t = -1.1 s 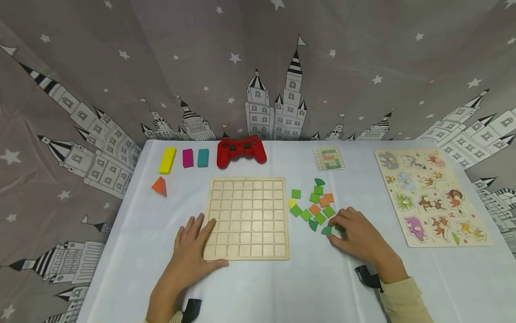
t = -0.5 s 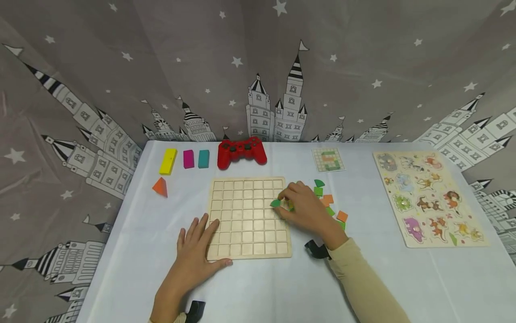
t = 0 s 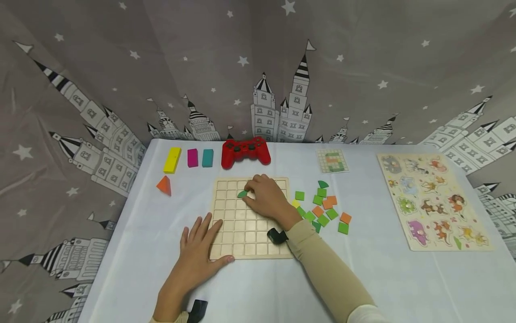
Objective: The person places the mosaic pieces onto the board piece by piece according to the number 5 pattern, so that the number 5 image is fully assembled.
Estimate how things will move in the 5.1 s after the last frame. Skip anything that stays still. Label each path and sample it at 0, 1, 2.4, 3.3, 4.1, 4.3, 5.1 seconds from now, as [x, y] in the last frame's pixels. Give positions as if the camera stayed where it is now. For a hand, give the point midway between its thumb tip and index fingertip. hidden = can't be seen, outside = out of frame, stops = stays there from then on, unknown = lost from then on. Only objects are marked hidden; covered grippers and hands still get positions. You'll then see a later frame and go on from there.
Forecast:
orange square tile: [327, 205] [327, 205] [326, 198] [251, 203] [240, 204] stops
right hand: [234, 194] [257, 191] [316, 199] [246, 202] [234, 205] [235, 205] [323, 197]

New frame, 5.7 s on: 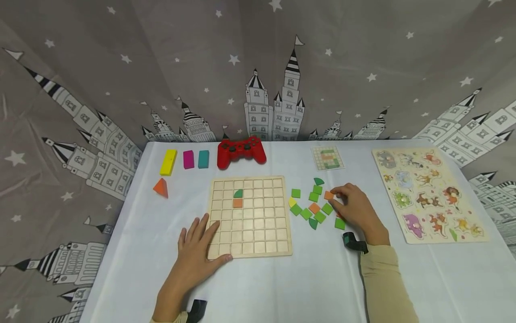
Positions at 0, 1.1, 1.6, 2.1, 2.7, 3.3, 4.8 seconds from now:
orange square tile: [329, 196] [237, 213] stops
orange square tile: [342, 214] [342, 214] [342, 214] [342, 214] [342, 213] [343, 213] [326, 204]
right hand: [320, 197] [229, 212] [230, 213] [232, 212] [293, 201] [337, 211] [318, 205]

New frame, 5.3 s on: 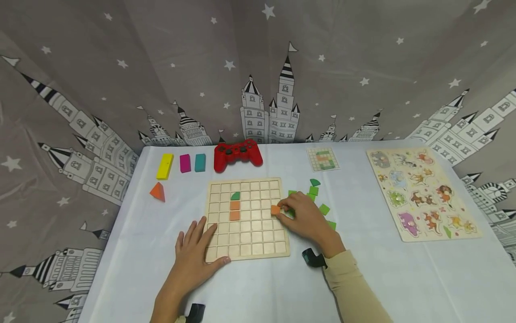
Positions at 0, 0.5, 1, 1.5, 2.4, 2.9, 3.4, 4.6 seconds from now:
orange square tile: [276, 210] [247, 214] stops
orange square tile: [311, 209] [311, 209] [311, 209] [311, 209] [310, 208] [308, 206] [307, 203] [267, 211]
right hand: [268, 211] [241, 213] [238, 214] [236, 215] [303, 207] [300, 207] [300, 203] [260, 212]

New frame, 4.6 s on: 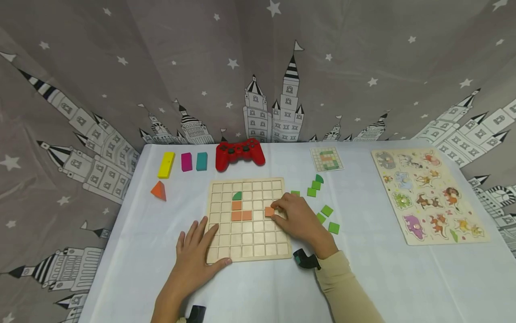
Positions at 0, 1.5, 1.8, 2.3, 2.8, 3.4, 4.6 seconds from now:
orange square tile: [269, 212] [258, 215] stops
light green square tile: [311, 192] hidden [312, 193] [310, 197] [305, 193] [261, 197] [247, 196]
right hand: [262, 212] [280, 199] [302, 196] [302, 199] [296, 195] [253, 197] [240, 194]

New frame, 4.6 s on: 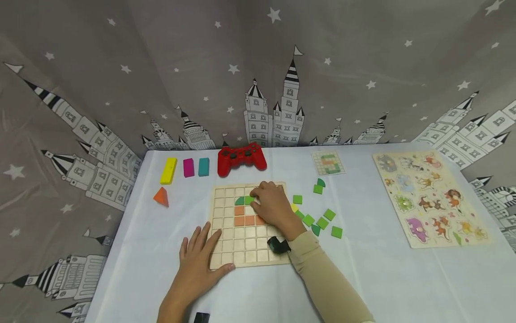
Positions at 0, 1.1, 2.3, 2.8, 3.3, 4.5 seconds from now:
light green square tile: [318, 189] [317, 189] [315, 194] [294, 193] [266, 196] [258, 200]
right hand: [242, 199] [312, 192] [309, 195] [287, 193] [259, 196] [251, 198]

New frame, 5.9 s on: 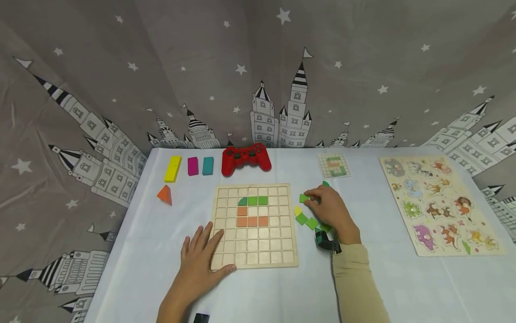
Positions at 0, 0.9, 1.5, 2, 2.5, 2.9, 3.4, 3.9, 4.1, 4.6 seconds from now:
light green square tile: [304, 198] [292, 195] [277, 199] [273, 200] stops
right hand: [294, 199] [285, 196] [268, 198] [266, 199] [265, 199] [270, 197] [291, 205] [298, 200] [299, 202] [294, 204]

